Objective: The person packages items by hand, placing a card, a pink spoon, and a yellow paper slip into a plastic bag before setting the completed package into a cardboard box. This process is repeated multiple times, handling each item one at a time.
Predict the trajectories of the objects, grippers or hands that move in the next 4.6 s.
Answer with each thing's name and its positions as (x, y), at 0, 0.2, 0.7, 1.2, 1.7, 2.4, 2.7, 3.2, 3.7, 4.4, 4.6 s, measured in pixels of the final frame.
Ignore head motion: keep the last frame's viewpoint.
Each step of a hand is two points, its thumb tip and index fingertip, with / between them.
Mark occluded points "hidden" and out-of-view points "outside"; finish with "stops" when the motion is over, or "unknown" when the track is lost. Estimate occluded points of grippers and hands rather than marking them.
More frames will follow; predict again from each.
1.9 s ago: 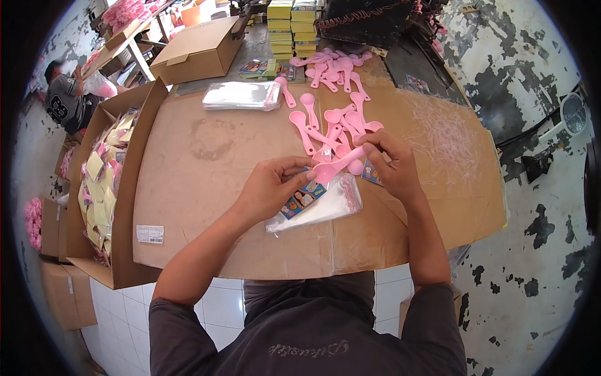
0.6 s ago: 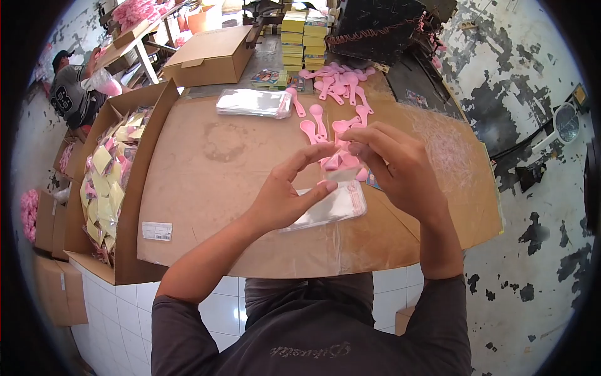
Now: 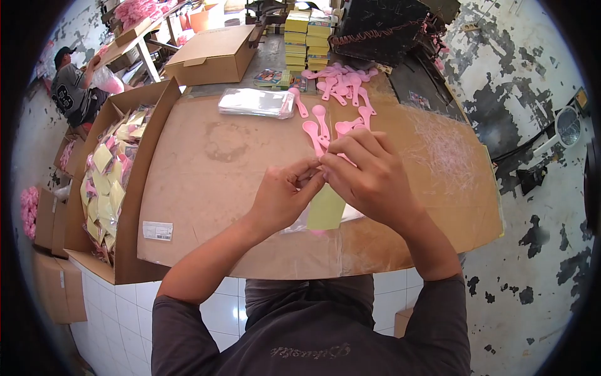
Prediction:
pink plastic spoon: hidden (319, 228) (320, 233) (319, 241) (329, 236) (333, 227) (333, 216) (333, 225) (332, 221) (332, 219) (250, 194)
blue picture card with yellow back: (326, 209) (324, 212) (328, 210) (328, 219) (332, 213) (329, 205) (335, 194) (335, 198) (336, 196) (333, 190) (233, 168)
clear plastic bag: (326, 204) (324, 209) (327, 209) (327, 217) (332, 211) (330, 204) (336, 193) (335, 201) (336, 198) (332, 193) (233, 170)
left hand: (322, 176)/(324, 163) (321, 180)/(324, 165) (329, 177)/(334, 162) (330, 188)/(331, 173) (333, 182)/(338, 164) (326, 173)/(326, 150) (323, 163)/(327, 150) (325, 174)/(329, 169) (322, 169)/(331, 165) (325, 178)/(326, 168) (212, 168)/(211, 163)
right hand: (334, 172)/(331, 160) (332, 173)/(329, 162) (392, 167)/(395, 155) (337, 178)/(338, 167) (456, 153)/(454, 143) (342, 191)/(336, 167) (350, 180)/(341, 165) (352, 176)/(346, 171) (364, 176)/(355, 171) (355, 190)/(347, 168) (336, 213)/(331, 203)

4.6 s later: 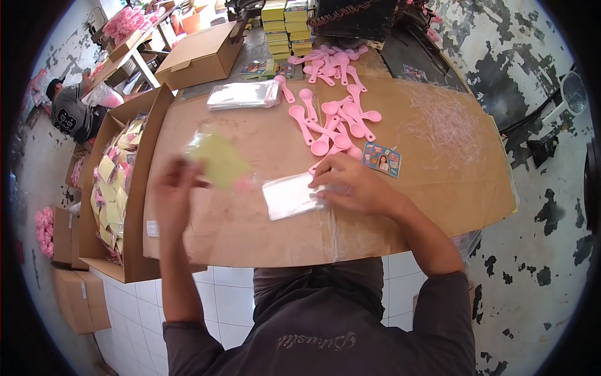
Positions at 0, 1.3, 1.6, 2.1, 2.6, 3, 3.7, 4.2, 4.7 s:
pink plastic spoon: (240, 184) (117, 177) stops
blue picture card with yellow back: (222, 161) (120, 169) stops
clear plastic bag: (222, 163) (119, 173) stops
blue picture card with yellow back: (381, 160) (380, 158) (381, 157) (357, 186) (342, 140) (330, 168) (302, 187) (304, 186) (306, 182)
clear plastic bag: hidden (315, 194) (314, 194) (305, 193) (297, 186) (300, 190) stops
left hand: (195, 163)/(195, 158) (309, 177)/(308, 163) (309, 174)/(304, 167) (303, 168)/(308, 156) (307, 161)/(310, 166) (316, 175)/(317, 178) (309, 167)/(313, 164) (313, 166)/(317, 161) (311, 163)/(314, 152)
right hand: (322, 196)/(316, 185) (385, 167)/(385, 149) (391, 152)/(392, 143) (357, 181)/(358, 178) (344, 135)/(340, 123) (336, 166)/(324, 155) (325, 169)/(325, 165) (351, 128)/(348, 115) (352, 138)/(356, 96)

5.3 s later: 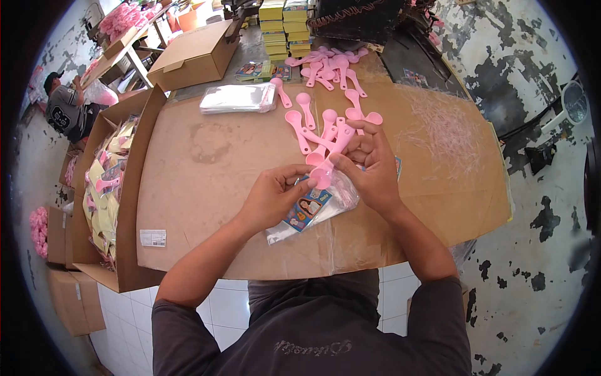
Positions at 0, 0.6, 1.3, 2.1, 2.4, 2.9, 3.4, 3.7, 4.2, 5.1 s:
pink plastic spoon: (332, 157) (301, 197) (350, 247) (367, 237) (352, 241) (322, 247) (282, 253) stops
blue picture card with yellow back: (307, 207) (303, 211) (348, 250) (369, 248) (389, 238) (290, 222) (288, 234) (285, 215) (303, 229) (303, 229)
clear plastic bag: (306, 207) (299, 206) (349, 255) (369, 246) (394, 229) (288, 215) (286, 232) (288, 208) (301, 227) (303, 226)
left hand: (313, 181)/(318, 173) (310, 175)/(319, 175) (311, 194)/(322, 166) (339, 260)/(362, 233) (323, 220)/(327, 168) (321, 194)/(310, 143) (311, 191)/(307, 159) (309, 186)/(304, 157) (313, 192)/(314, 163) (319, 200)/(321, 168)
right hand: (333, 161)/(344, 124) (339, 163)/(330, 150) (351, 166)/(348, 160) (390, 260)/(385, 253) (411, 154)/(410, 138) (325, 153)/(313, 138) (312, 171)/(304, 157) (329, 148)/(331, 139) (326, 182)/(326, 167) (327, 174)/(331, 163)

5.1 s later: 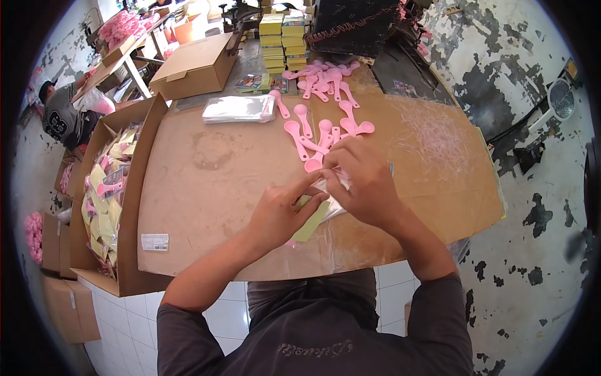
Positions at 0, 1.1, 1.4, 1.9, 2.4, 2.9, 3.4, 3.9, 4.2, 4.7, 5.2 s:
pink plastic spoon: (293, 243) (317, 214) (322, 214) (328, 215) (324, 220) (328, 218) (329, 216) hidden hidden hidden hidden
blue picture card with yellow back: (311, 219) (316, 192) (320, 189) (326, 191) (322, 196) (323, 193) (319, 191) (103, 194) hidden hidden hidden
clear plastic bag: (311, 216) (316, 191) (320, 189) (326, 192) (322, 197) (323, 195) (319, 192) (103, 194) hidden hidden hidden
blue picture card with yellow back: (390, 169) (390, 169) (390, 169) (390, 169) (390, 169) (390, 169) (390, 169) (376, 172) (376, 172) (350, 197) (356, 164)
clear plastic bag: hidden hidden hidden hidden hidden hidden hidden (325, 206) (325, 206) (317, 201) (314, 199)
left hand: (320, 199)/(322, 170) (304, 171)/(308, 163) (300, 173)/(304, 167) (299, 180)/(307, 172) (304, 177)/(306, 165) (304, 175)/(305, 164) (307, 197)/(306, 192) (165, 187)/(175, 166) (317, 198)/(320, 185) (309, 187)/(307, 184) (317, 178)/(310, 152)
right hand: (328, 175)/(331, 164) (323, 172)/(315, 161) (331, 170)/(325, 167) (339, 171)/(331, 168) (333, 178)/(328, 173) (332, 184)/(324, 163) (333, 193)/(320, 160) (384, 172)/(383, 156) (380, 167)/(382, 157) (353, 194)/(349, 189) (360, 160)/(356, 148)

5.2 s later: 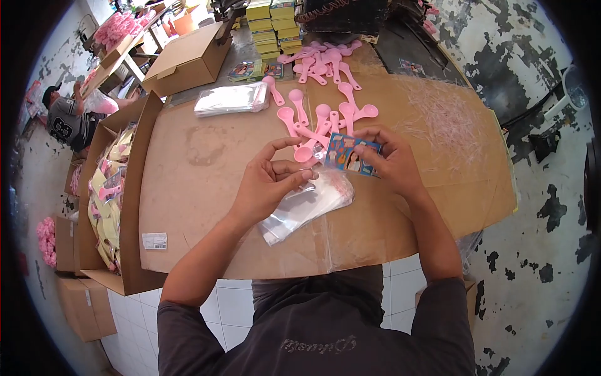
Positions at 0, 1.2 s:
blue picture card with yellow back: (352, 155) (286, 196)
clear plastic bag: (293, 204) (274, 209)
left hand: (307, 172)/(301, 143) (289, 168)/(290, 150)
right hand: (357, 150)/(354, 136) (330, 137)/(332, 126)

